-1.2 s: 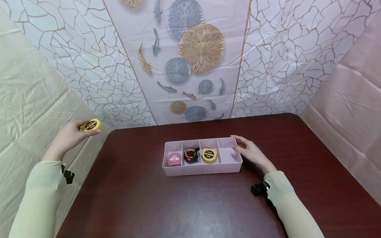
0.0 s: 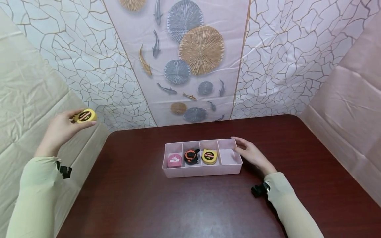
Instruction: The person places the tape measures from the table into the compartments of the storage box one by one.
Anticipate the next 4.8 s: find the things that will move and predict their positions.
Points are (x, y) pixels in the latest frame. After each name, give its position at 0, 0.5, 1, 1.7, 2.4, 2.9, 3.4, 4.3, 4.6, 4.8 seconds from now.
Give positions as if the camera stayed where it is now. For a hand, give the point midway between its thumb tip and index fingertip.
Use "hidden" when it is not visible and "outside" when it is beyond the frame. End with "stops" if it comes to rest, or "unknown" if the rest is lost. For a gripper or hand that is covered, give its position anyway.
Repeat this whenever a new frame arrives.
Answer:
yellow tape measure: (86, 116) (95, 113) (103, 110) (123, 109) (139, 108) (151, 103) (167, 94) (199, 87) (210, 84) (219, 85)
left hand: (97, 116) (105, 114) (113, 110) (132, 110) (148, 109) (161, 104) (176, 95) (207, 88) (218, 85) (226, 86)

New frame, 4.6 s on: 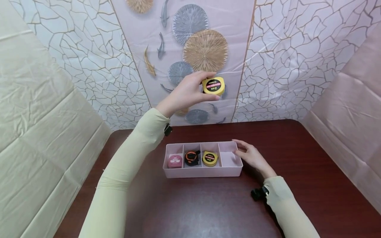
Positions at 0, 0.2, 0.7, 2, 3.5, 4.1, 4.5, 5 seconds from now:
yellow tape measure: (214, 86) (222, 87) (232, 92) (235, 125) (230, 143) (231, 146) (231, 149) (231, 152)
left hand: (221, 87) (229, 89) (240, 94) (242, 127) (237, 144) (238, 149) (237, 150) (237, 154)

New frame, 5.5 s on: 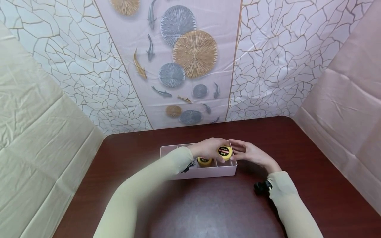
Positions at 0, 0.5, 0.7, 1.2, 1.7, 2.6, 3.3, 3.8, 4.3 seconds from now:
yellow tape measure: (224, 152) (224, 153) (224, 154) (223, 160) stops
left hand: (230, 153) (230, 155) (229, 156) (227, 152) (216, 141) (174, 133) (171, 145) (169, 151) (168, 151)

